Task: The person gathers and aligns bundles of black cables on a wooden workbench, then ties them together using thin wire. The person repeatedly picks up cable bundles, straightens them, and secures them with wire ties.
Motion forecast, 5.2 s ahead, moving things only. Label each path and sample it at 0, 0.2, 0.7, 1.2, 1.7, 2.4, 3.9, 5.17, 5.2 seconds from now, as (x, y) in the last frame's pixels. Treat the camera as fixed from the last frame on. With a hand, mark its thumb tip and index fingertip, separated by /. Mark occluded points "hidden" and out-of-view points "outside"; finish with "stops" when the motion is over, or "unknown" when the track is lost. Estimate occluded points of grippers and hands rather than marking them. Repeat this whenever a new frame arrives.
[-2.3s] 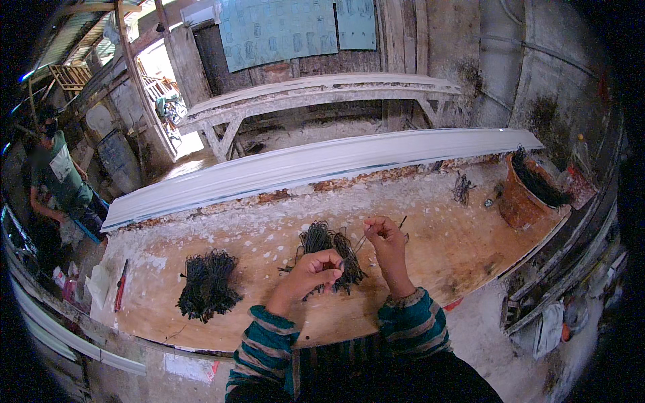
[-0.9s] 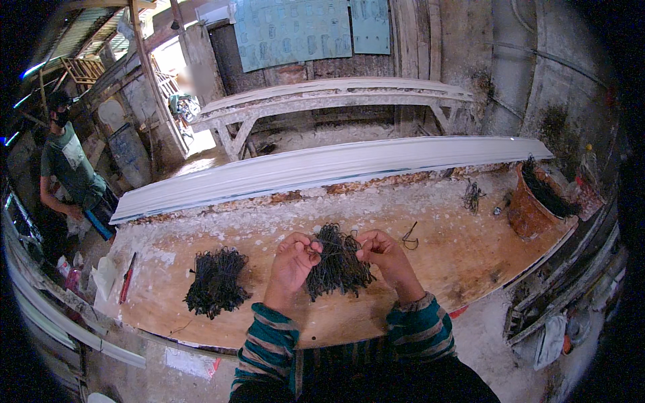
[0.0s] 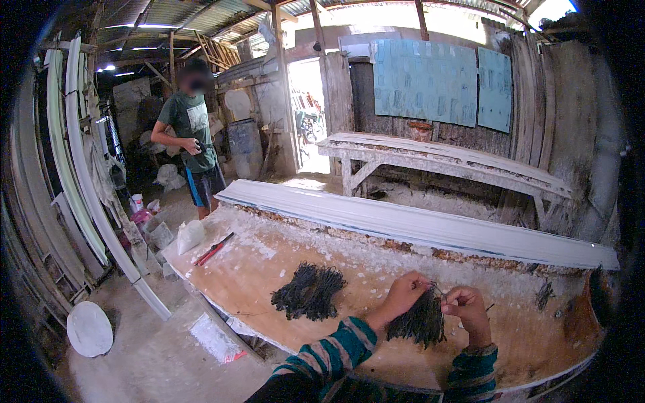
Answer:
black cord loop: (438, 292) (446, 300) (434, 284) (423, 293) (433, 293) (442, 289) (450, 306) (438, 296) (439, 300)
left hand: (427, 288)/(425, 286) (436, 308)/(435, 306) (417, 281)/(412, 280) (412, 279)/(408, 278) (422, 291)/(422, 289) (425, 293)/(422, 292) (438, 333)/(433, 332) (426, 310)/(429, 307) (428, 314)/(431, 311)
right hand: (443, 310)/(449, 305) (453, 295)/(458, 295) (448, 297)/(449, 297) (429, 316)/(431, 312) (440, 300)/(448, 301) (454, 292)/(454, 292) (456, 290)/(457, 286) (445, 294)/(449, 296) (447, 294)/(450, 296)

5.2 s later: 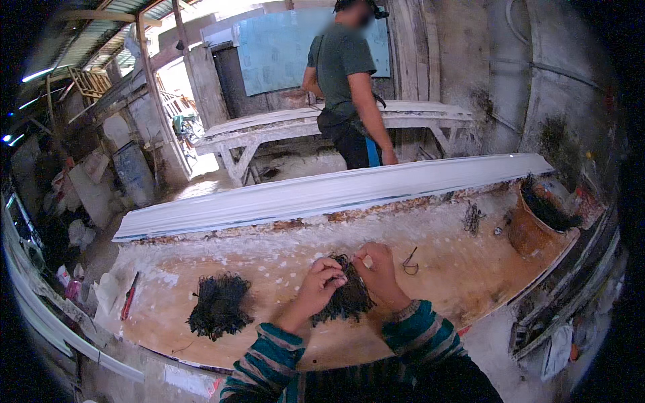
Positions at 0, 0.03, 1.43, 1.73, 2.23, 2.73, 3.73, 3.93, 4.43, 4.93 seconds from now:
black cord loop: (348, 264) (351, 267) (322, 276) (331, 282) (344, 269) (360, 274) (327, 257) (323, 261) (319, 268) (310, 274)
left hand: (342, 281)/(343, 278) (345, 285)/(347, 281) (318, 265)/(317, 265) (323, 269)/(323, 267) (338, 277)/(337, 273) (359, 296)/(358, 291) (305, 256)/(308, 254) (301, 256)/(301, 253) (301, 262)/(302, 257) (297, 261)/(293, 258)
right hand: (355, 259)/(360, 260) (357, 258)/(361, 259) (337, 301)/(336, 301) (342, 304)/(343, 300) (347, 265)/(353, 264) (361, 254)/(359, 250) (347, 263)/(352, 262) (341, 270)/(345, 268) (335, 278)/(341, 279) (331, 290)/(334, 289)

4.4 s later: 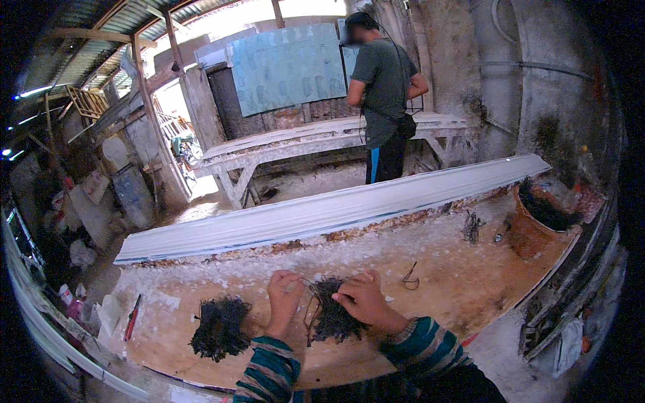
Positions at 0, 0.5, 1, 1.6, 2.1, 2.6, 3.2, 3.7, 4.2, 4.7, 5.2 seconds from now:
black cord loop: (317, 287) (313, 293) (315, 289) (348, 294) (402, 300) (392, 290) stops
black cord loop: (410, 278) (410, 278) (410, 278) (410, 278) (410, 278) (411, 276) (326, 282) (331, 272) (343, 271) (345, 272) (344, 278)
left hand: (300, 282)/(300, 278) (295, 282)/(291, 279) (288, 280)/(286, 280) (309, 289)/(305, 290) (299, 277)/(299, 278) (298, 275)/(298, 271) (315, 281)/(329, 270) (310, 282)/(311, 282) (328, 293)/(325, 295) (332, 296)/(329, 300) (339, 304)/(336, 297)
right hand: (333, 298)/(340, 298) (330, 310)/(332, 308) (324, 313)/(329, 311) (361, 307)/(365, 305) (406, 308)/(410, 307) (421, 284)/(419, 273) (333, 280)/(328, 279) (353, 264)/(350, 258) (360, 258)/(363, 240) (366, 257)/(367, 240) (353, 264)/(354, 249)

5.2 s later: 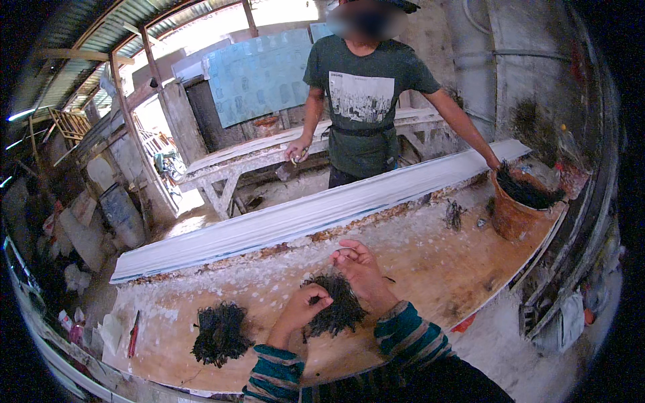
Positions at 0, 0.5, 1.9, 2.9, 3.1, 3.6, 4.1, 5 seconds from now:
black cord loop: (334, 274) (315, 284) hidden hidden hidden hidden hidden hidden
small bunch of black cord loops: hidden hidden (286, 291) (321, 299) (318, 295) (297, 285) (319, 295) (296, 300)
left hand: (331, 299)/(328, 293) (319, 286)/(324, 280) (275, 273)/(295, 267) (319, 281)/(337, 281) (325, 286)/(332, 284) (302, 279)/(316, 277) (326, 288)/(333, 295) (308, 288)/(313, 300)
right hand: (340, 259)/(340, 245) (315, 286)/(312, 277) (343, 257)/(341, 251) (337, 260)/(339, 259) (326, 271)/(328, 269) (342, 258)/(344, 258) (327, 271)/(329, 270) (327, 273)/(323, 265)

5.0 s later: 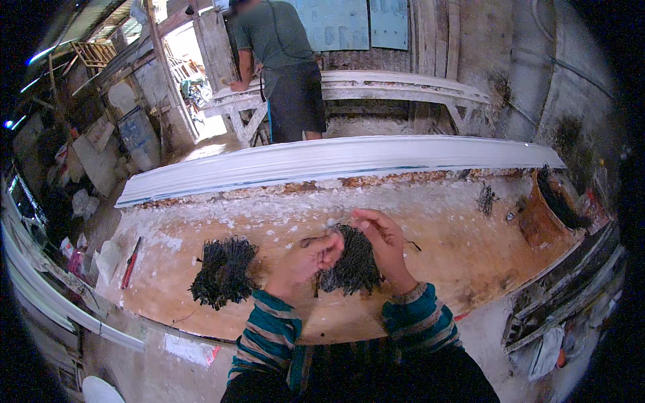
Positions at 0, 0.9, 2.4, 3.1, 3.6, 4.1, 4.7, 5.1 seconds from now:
small bunch of black cord loops: (317, 248) (304, 234) (321, 229) (324, 230) (325, 226) (311, 227) (317, 224) (303, 227)
left hand: (334, 237)/(336, 251) (305, 216)/(316, 221) (331, 225)/(335, 232) (331, 224)/(339, 232) (323, 220)/(334, 226) (312, 216)/(327, 219) (317, 216)/(328, 220) (307, 215)/(318, 219)
right hand: (359, 224)/(356, 214) (336, 246)/(339, 243) (347, 235)/(350, 226) (334, 247)/(336, 232) (344, 238)/(348, 223) (354, 227)/(362, 216) (343, 237)/(349, 225) (357, 225)/(361, 217)

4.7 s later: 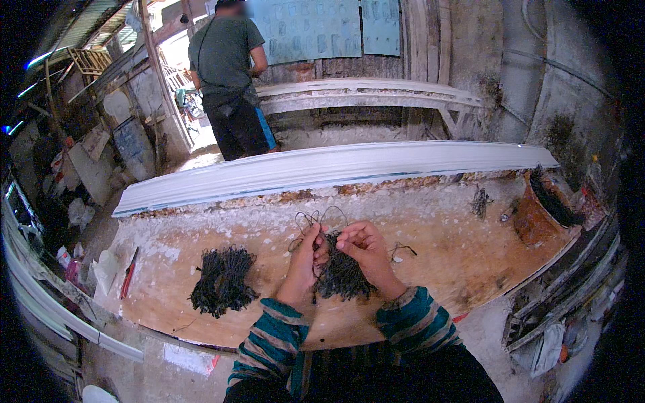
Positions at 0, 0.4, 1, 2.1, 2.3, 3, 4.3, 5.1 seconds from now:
small bunch of black cord loops: (313, 232) (300, 235) (318, 235) (310, 240) (301, 240) (305, 239) (338, 243) (340, 241)
left hand: (313, 224)/(324, 228) (304, 223)/(314, 227) (316, 225)/(333, 231) (304, 224)/(318, 231) (296, 224)/(309, 231) (295, 221)/(309, 231) (336, 235)/(352, 255) (341, 240)/(348, 255)
right hand: (339, 244)/(345, 232) (353, 232)/(356, 224) (337, 245)/(332, 241) (334, 256)/(331, 246) (328, 263)/(322, 253) (330, 267)/(334, 259) (351, 238)/(352, 239) (357, 227)/(353, 227)

